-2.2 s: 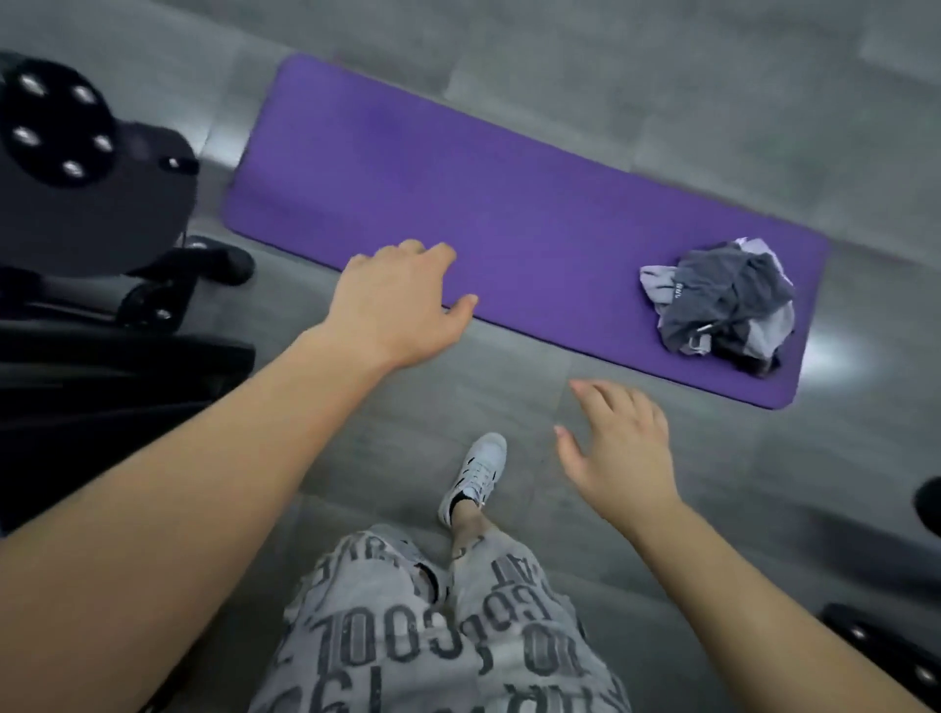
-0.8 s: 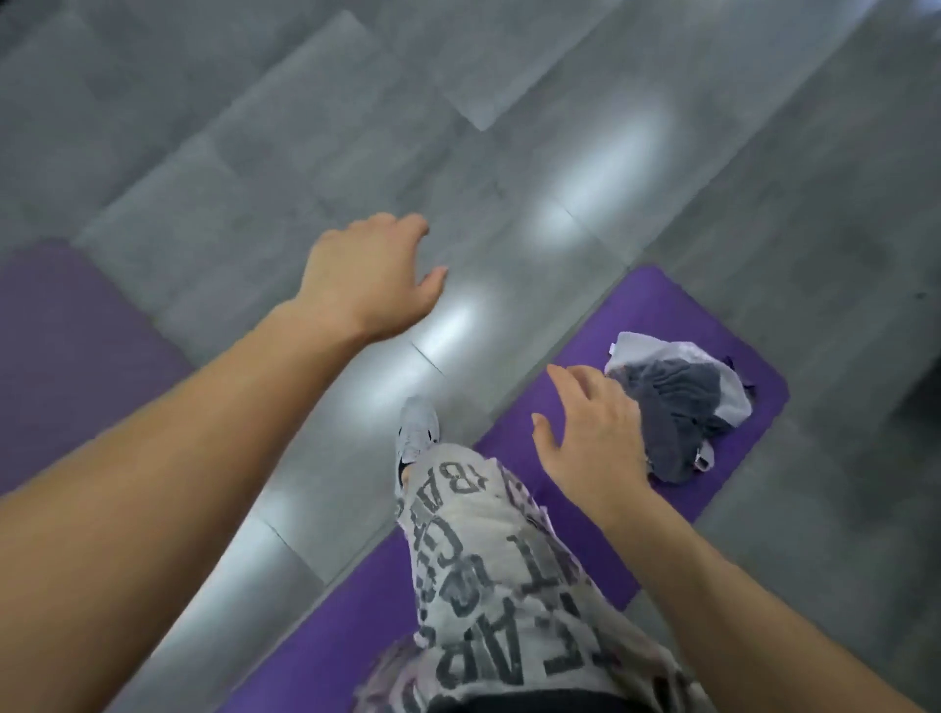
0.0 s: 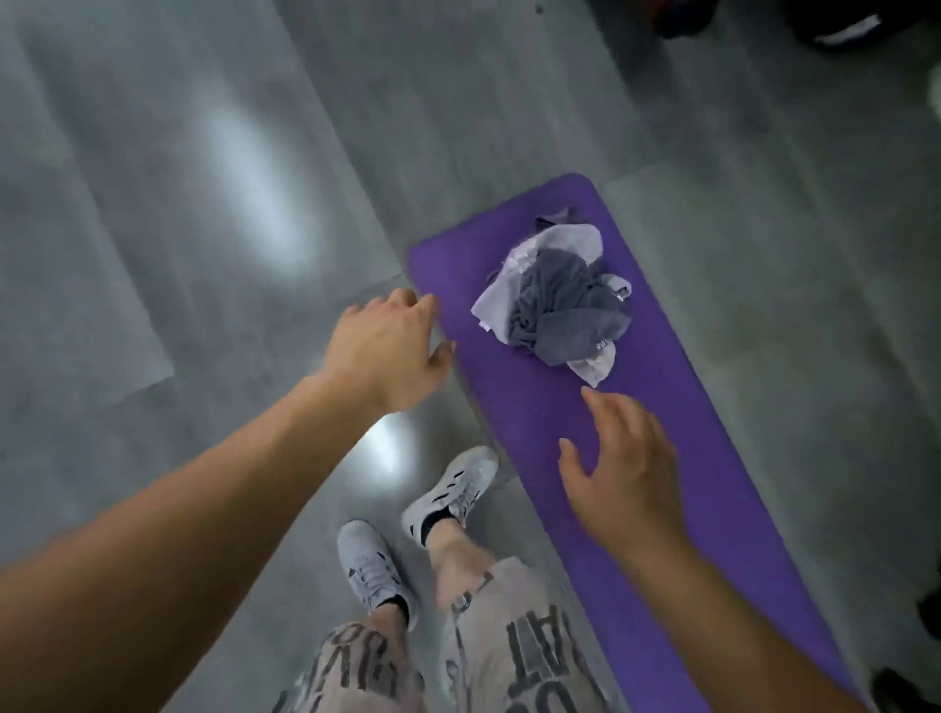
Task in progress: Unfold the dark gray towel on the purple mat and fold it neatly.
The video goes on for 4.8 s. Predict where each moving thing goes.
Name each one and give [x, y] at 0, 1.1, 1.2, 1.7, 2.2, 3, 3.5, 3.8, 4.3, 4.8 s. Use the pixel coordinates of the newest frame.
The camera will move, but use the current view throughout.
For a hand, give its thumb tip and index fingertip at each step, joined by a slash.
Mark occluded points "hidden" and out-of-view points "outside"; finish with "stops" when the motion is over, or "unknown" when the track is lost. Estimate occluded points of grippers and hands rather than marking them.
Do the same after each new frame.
dark gray towel with white logo: [566, 306] [571, 314] [578, 314] [657, 385] [742, 592] [657, 581] [667, 580] [673, 586] [680, 577] [691, 575]
left hand: [451, 341]/[432, 309] [558, 291]/[557, 276] [565, 294]/[559, 282] [682, 357]/[673, 342] [771, 577]/[761, 562] [673, 540]/[671, 526] [673, 526]/[677, 502] [681, 542]/[683, 526] [706, 521]/[715, 513] [730, 518]/[726, 524]
right hand: [565, 448]/[588, 397] [563, 320]/[574, 317] [573, 323]/[581, 321] [677, 400]/[689, 404] [775, 625]/[786, 627] [665, 564]/[680, 544] [669, 554]/[680, 554] [678, 544]/[679, 533] [720, 535]/[712, 545] [722, 559]/[714, 551]

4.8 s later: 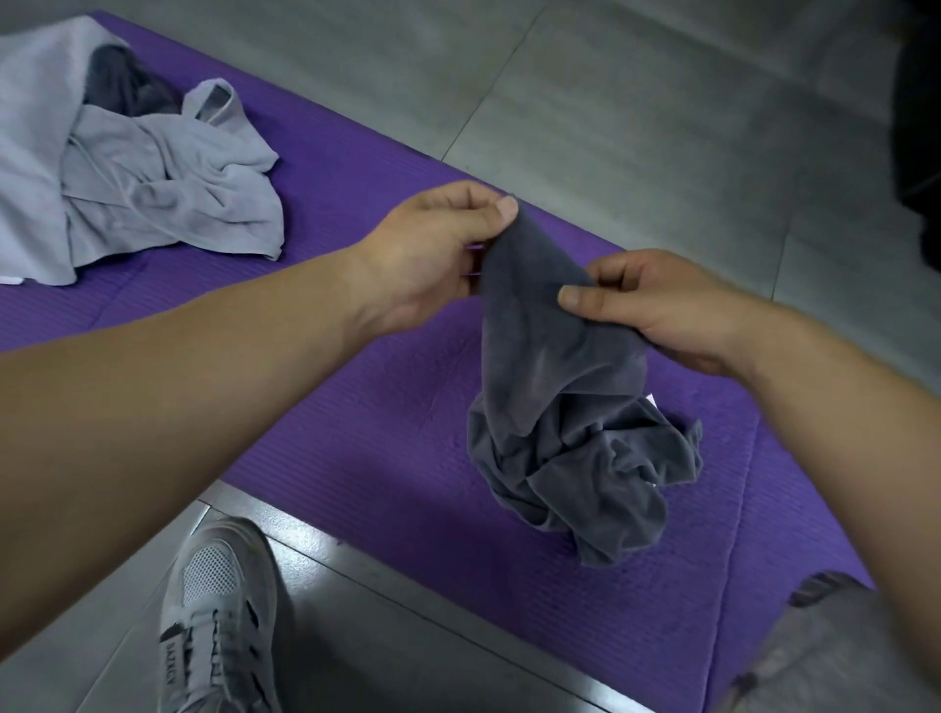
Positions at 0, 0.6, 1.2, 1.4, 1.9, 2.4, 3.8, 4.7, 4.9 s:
dark gray towel with white logo: [573, 404] [581, 422] [571, 372] [559, 378] [556, 418] [537, 419] [594, 328] [493, 362] [463, 353]
left hand: [516, 212]/[514, 226] [580, 252]/[543, 264] [458, 248]/[447, 251] [451, 250]/[444, 253] [574, 307]/[563, 284] [507, 262]/[495, 273] [605, 244]/[563, 286] [270, 387]/[289, 379] [204, 379]/[224, 375]
right hand: [559, 297]/[558, 314] [583, 244]/[573, 250] [673, 228]/[667, 242] [660, 246]/[651, 261] [584, 280]/[575, 264] [561, 323]/[562, 356] [789, 156]/[784, 155] [553, 181]/[553, 201] [468, 193]/[459, 194]

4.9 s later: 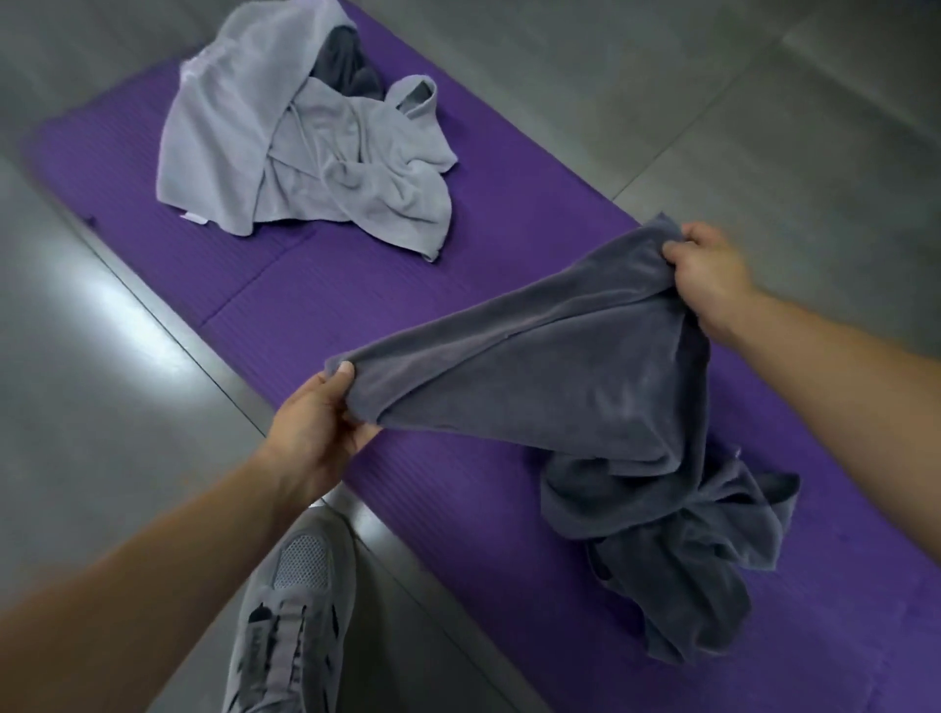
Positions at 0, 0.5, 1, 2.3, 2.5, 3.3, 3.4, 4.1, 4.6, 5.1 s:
dark gray towel with white logo: [617, 419] [552, 409] [559, 432] [585, 394] [614, 407] [736, 552] [738, 548] [753, 568] [743, 582] [723, 518]
left hand: [352, 367]/[370, 368] [341, 377]/[293, 362] [568, 371]/[585, 372] [752, 426]/[760, 418] [762, 393]/[754, 399] outside outside/[940, 629] outside/[929, 590] [940, 552]/[928, 543] [811, 624]/[800, 586]
right hand: [662, 250]/[654, 249] [519, 221]/[536, 204] [614, 405]/[627, 422] [785, 429]/[766, 437] [817, 454]/[801, 467] outside outside outside outside [914, 706]/outside

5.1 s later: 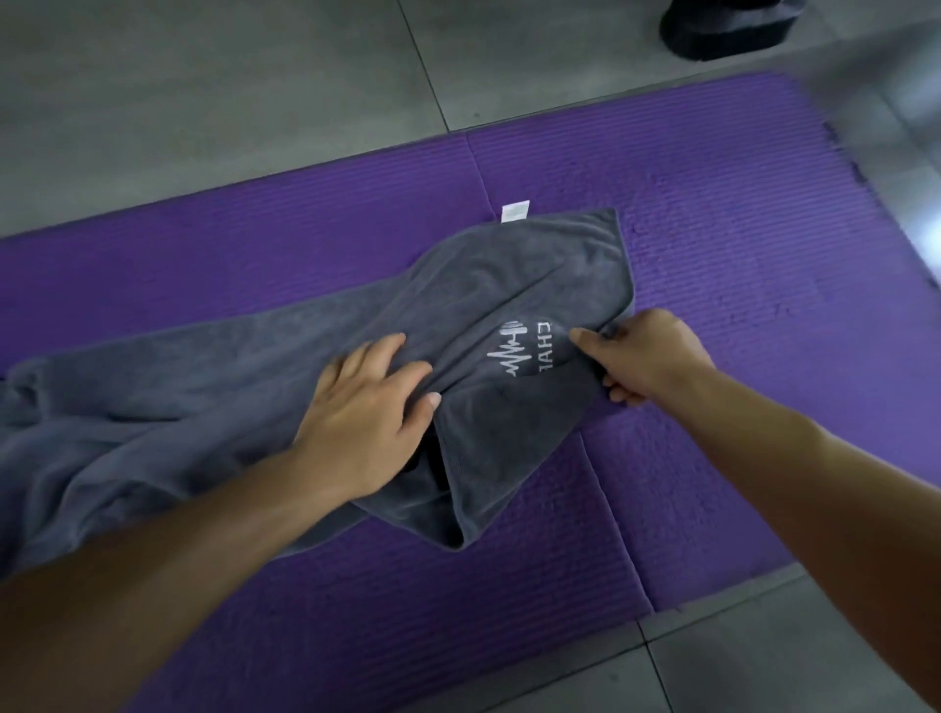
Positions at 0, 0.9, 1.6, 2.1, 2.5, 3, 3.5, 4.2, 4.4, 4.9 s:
dark gray towel with white logo: [301, 404] [304, 415] [344, 420] [409, 452] [399, 431] [403, 420] [387, 403] [310, 428] [300, 421] [287, 411]
left hand: [434, 392]/[428, 360] [463, 427]/[447, 366] [466, 412]/[443, 355] [449, 362]/[425, 315] [376, 289]/[368, 273] [376, 232]/[379, 235] [422, 291]/[411, 252] [154, 305]/[140, 304] [129, 270]/[116, 276] [88, 259]/[87, 255]
right hand: [573, 332]/[601, 372] [584, 371]/[577, 366] [692, 421]/[721, 461] [718, 417]/[741, 402] [612, 216]/[641, 208] [630, 185]/[637, 186] [568, 232]/[575, 202] [282, 213]/[296, 213] [263, 237]/[278, 221] [273, 223]/[259, 197]

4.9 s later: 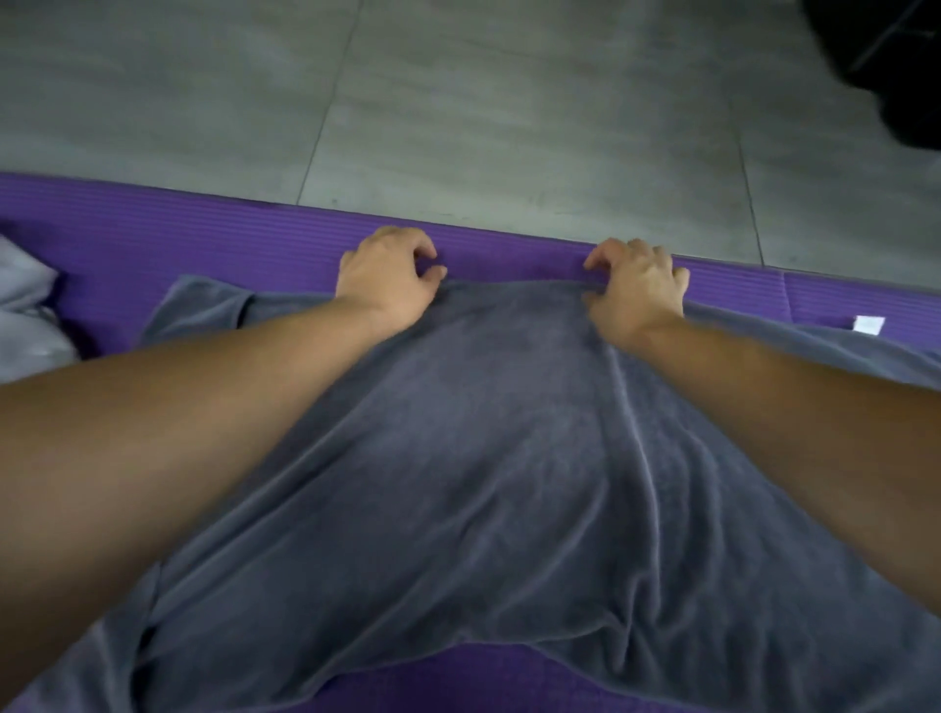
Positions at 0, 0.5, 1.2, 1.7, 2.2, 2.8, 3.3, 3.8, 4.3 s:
dark gray towel with white logo: [537, 470] [501, 469] [470, 468] [339, 489] [313, 480] [359, 487] [749, 531] [784, 503] [792, 511]
left hand: [441, 267]/[436, 261] [203, 284]/[203, 275] [127, 335]/[129, 321] [41, 632]/outside [47, 634]/outside outside outside outside outside
right hand: [595, 293]/[589, 265] [386, 294]/[401, 278] [359, 272]/[351, 262] [158, 255]/[172, 237] [156, 220]/[162, 225] [269, 182]/[259, 172] [799, 209]/[799, 178] outside/[934, 318] outside

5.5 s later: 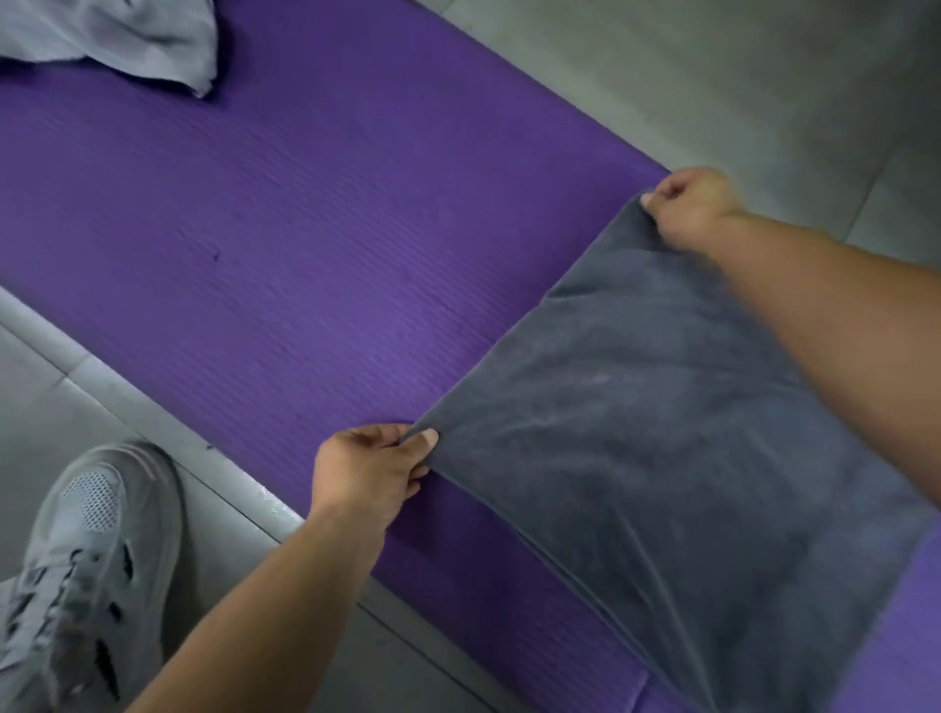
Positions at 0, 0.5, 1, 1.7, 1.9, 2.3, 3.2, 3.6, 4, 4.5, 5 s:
dark gray towel with white logo: [684, 441] [585, 391] [498, 331] [583, 394] [589, 404] [580, 399] [587, 418] [580, 425] [577, 405] [471, 315] [531, 338]
left hand: [430, 432]/[425, 433] [311, 382]/[312, 396] [231, 345]/[239, 349] [571, 612]/[550, 609] [596, 646]/[575, 632] [616, 656]/[580, 636] [526, 492]/[468, 417] [445, 454]/[432, 409] [423, 445]/[403, 465] [341, 351]/[334, 356] [525, 496]/[512, 483]
right hand: [646, 194]/[654, 214] [564, 118]/[574, 119] [490, 33]/[496, 43] [778, 269]/[779, 256] [799, 305]/[804, 277] [764, 325]/[748, 301] [590, 282]/[597, 231] [585, 244]/[570, 227] [602, 226]/[596, 219] [517, 122]/[525, 136] [620, 261]/[639, 240]

